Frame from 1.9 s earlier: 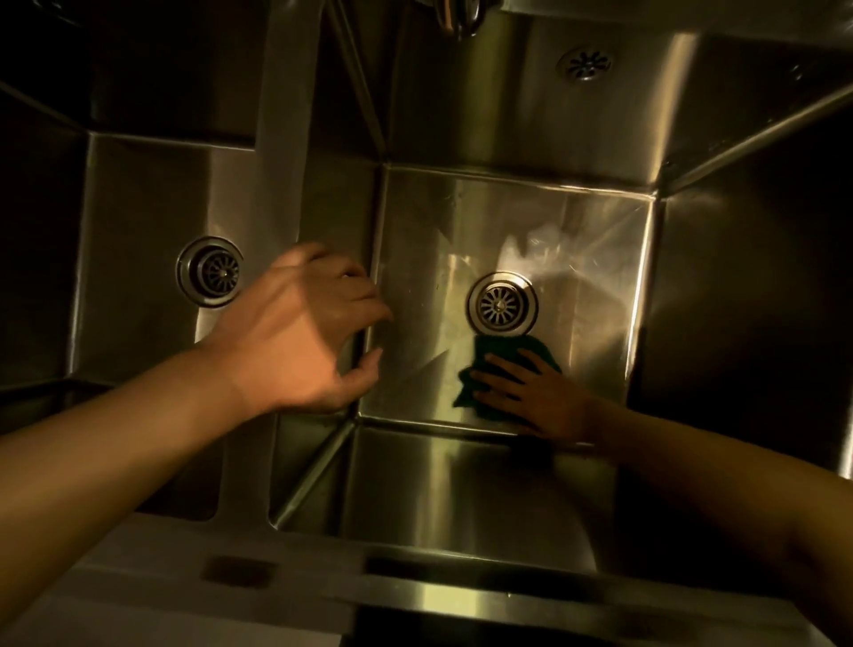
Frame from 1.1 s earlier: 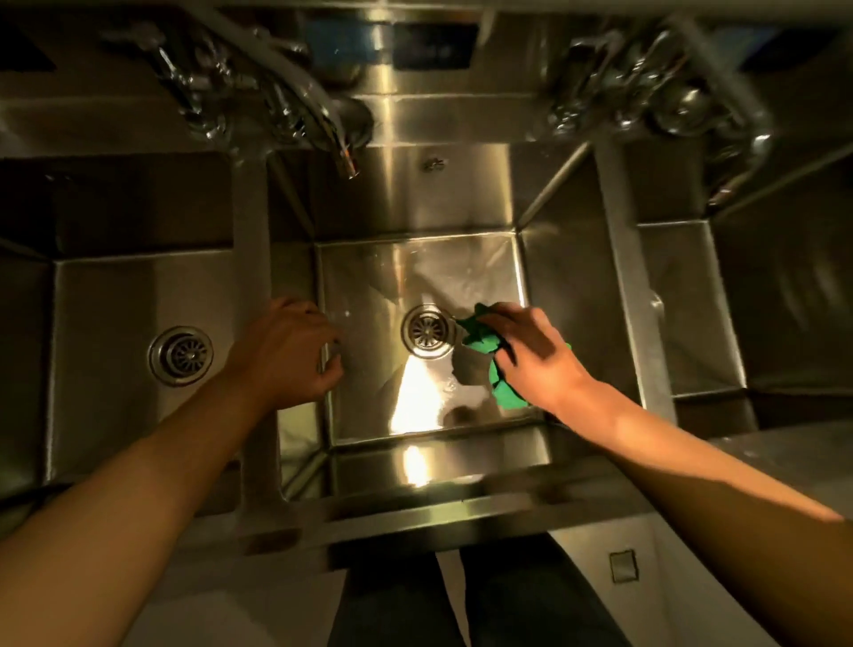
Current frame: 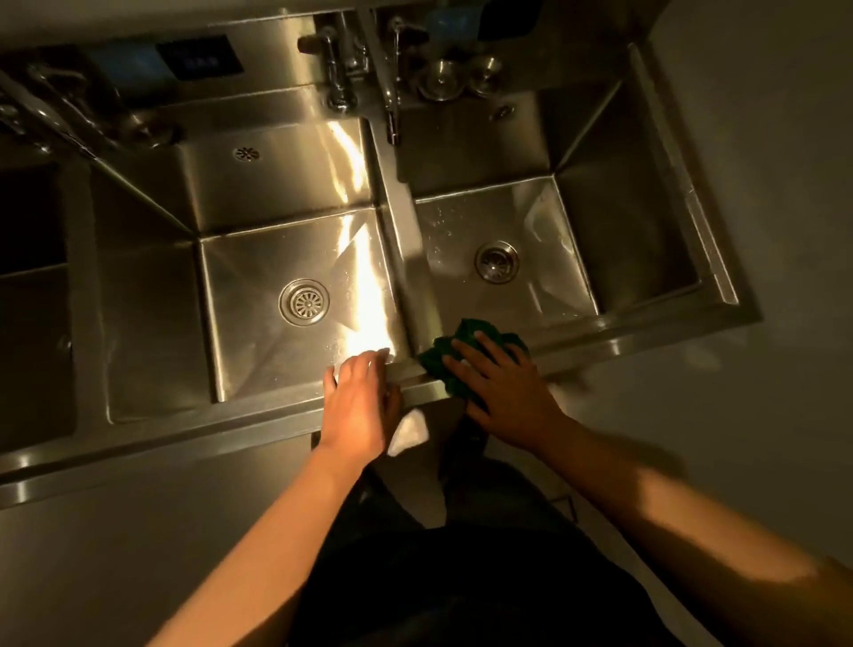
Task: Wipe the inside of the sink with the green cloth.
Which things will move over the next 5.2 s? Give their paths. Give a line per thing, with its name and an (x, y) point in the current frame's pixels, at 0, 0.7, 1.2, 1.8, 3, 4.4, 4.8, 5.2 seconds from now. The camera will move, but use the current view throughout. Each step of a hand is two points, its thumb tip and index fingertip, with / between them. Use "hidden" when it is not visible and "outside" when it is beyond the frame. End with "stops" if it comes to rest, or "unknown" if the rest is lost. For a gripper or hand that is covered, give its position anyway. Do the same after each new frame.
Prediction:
green cloth: (469, 355) (631, 325) (542, 339) (637, 318) (704, 234) (632, 64) (660, 123) (657, 174)
left hand: (390, 391)/(384, 355) (514, 378)/(484, 334) (498, 386)/(484, 340) (593, 361)/(561, 317) (638, 294)/(617, 280) (555, 198)/(546, 193) (568, 213)/(550, 211) (569, 213)/(552, 209)
right hand: (468, 404)/(450, 357) (611, 343)/(607, 311) (523, 376)/(521, 336) (633, 364)/(617, 323) (669, 268)/(688, 222) (609, 101)/(618, 49) (635, 161)/(649, 105) (638, 194)/(638, 169)

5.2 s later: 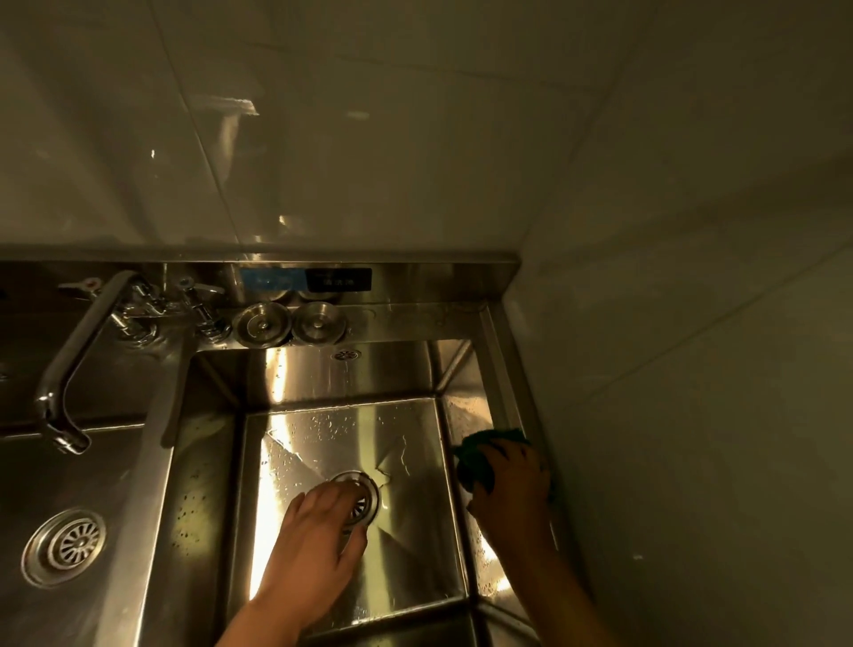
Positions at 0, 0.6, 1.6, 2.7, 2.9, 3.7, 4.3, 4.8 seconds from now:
green cloth: (496, 460) (398, 320) (330, 476) (220, 504) (201, 535) (212, 553) (201, 429) (241, 595)
left hand: (361, 523)/(363, 494) (332, 441)/(337, 413) (187, 553)/(195, 497) (150, 507)/(158, 460) (151, 505)/(159, 458) (146, 508)/(153, 463) (148, 508)/(157, 462) (145, 515)/(160, 462)
right hand: (474, 482)/(476, 449) (390, 341)/(403, 305) (336, 475)/(329, 450) (222, 487)/(237, 464) (199, 518)/(221, 483) (227, 524)/(222, 530) (197, 423)/(213, 395) (246, 540)/(234, 555)

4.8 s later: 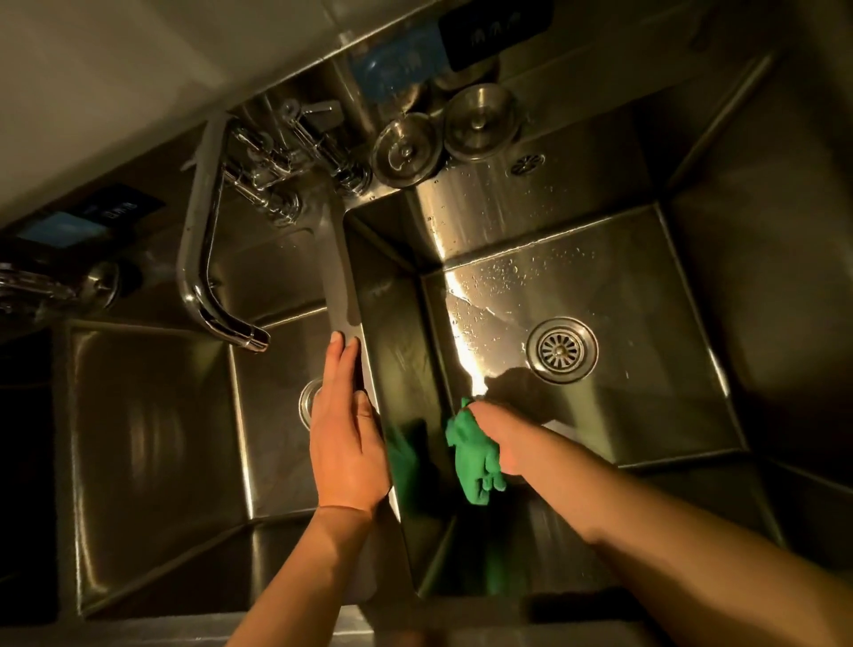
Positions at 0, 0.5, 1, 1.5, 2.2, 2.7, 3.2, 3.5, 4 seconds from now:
green cloth: (475, 454) (521, 294) (533, 175) (552, 185) (576, 198) (570, 166) (494, 394) (511, 465) (522, 532)
left hand: (360, 397)/(353, 344) (403, 358)/(421, 298) (405, 313)/(430, 288) (375, 317)/(386, 261) (379, 319)/(398, 268) (382, 316)/(399, 269) (414, 374)/(424, 332) (446, 517)/(452, 492) (451, 516)/(454, 501)
right hand: (463, 404)/(455, 417) (533, 277)/(527, 269) (553, 160)/(582, 169) unknown

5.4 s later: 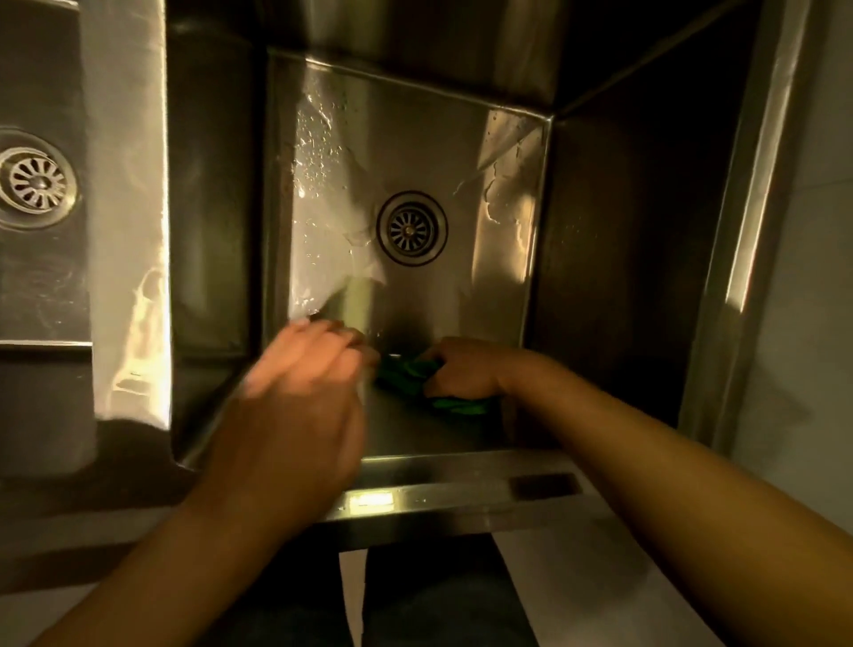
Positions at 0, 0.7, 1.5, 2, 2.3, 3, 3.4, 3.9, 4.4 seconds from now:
green cloth: (429, 383) (582, 304) (624, 137) (580, 312) (547, 264) (459, 153) (460, 150) (344, 165) (340, 290)
left hand: (351, 386)/(368, 360) (561, 417)/(509, 414) (542, 412)/(507, 401) (543, 415)/(504, 410) (539, 411)/(498, 404) (470, 349)/(455, 336) (294, 246)/(298, 226) (287, 234)/(271, 239) (286, 242)/(271, 243)
right hand: (423, 390)/(407, 372) (561, 372)/(549, 350) (614, 210)/(600, 165) (564, 369)/(556, 329) (533, 292)/(533, 276) (476, 199)/(496, 155) (426, 158)/(459, 116) (276, 180)/(277, 133) (351, 317)/(316, 286)

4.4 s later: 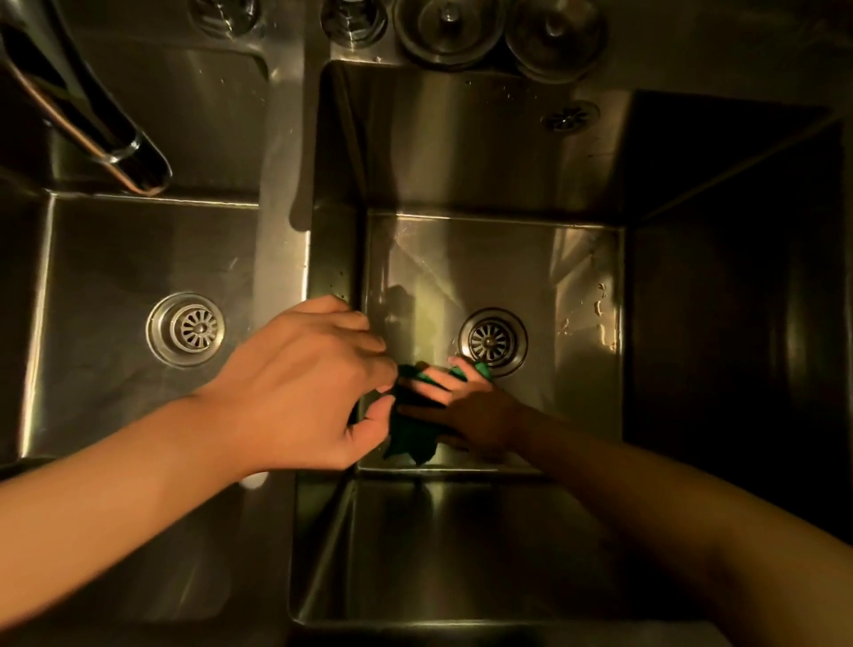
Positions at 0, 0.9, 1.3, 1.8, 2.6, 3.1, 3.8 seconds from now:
green cloth: (429, 407) (457, 423) (567, 367) (534, 265) (516, 426) (583, 288) (401, 300)
right hand: (440, 433)/(407, 404) (457, 454)/(427, 418) (570, 389)/(570, 346) (529, 259)/(552, 230) (531, 460)/(498, 411) (582, 302)/(600, 260) (370, 332)/(376, 291)

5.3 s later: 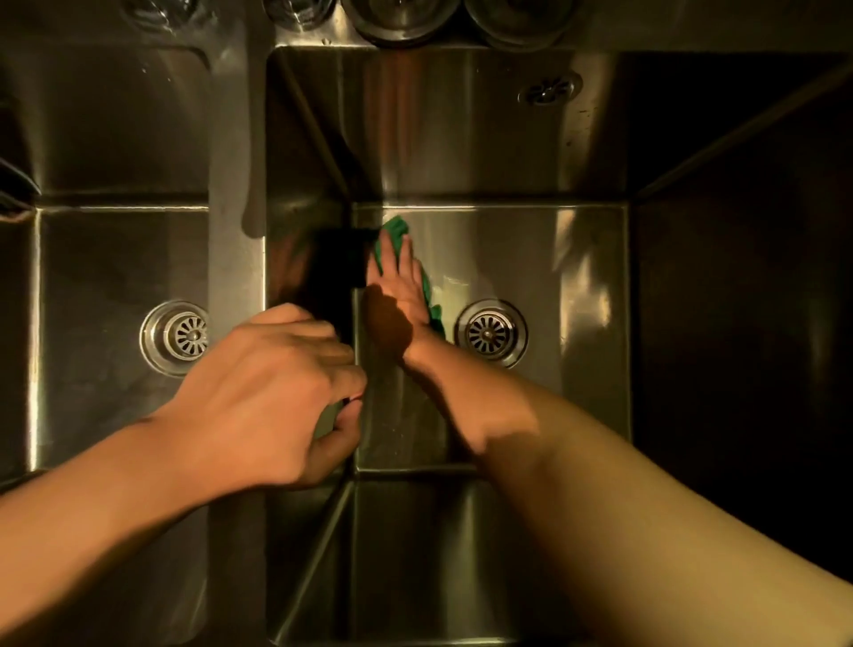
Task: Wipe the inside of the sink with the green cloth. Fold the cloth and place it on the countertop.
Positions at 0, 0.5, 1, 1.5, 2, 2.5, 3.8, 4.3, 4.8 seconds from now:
green cloth: (404, 273) (533, 386) (505, 245) (441, 417) (567, 285) (444, 375) hidden hidden hidden
right hand: (379, 287)/(372, 246) (554, 419)/(530, 366) (495, 252)/(505, 210) (436, 446)/(402, 408) (565, 283)/(577, 245) (395, 404)/(364, 380) unknown

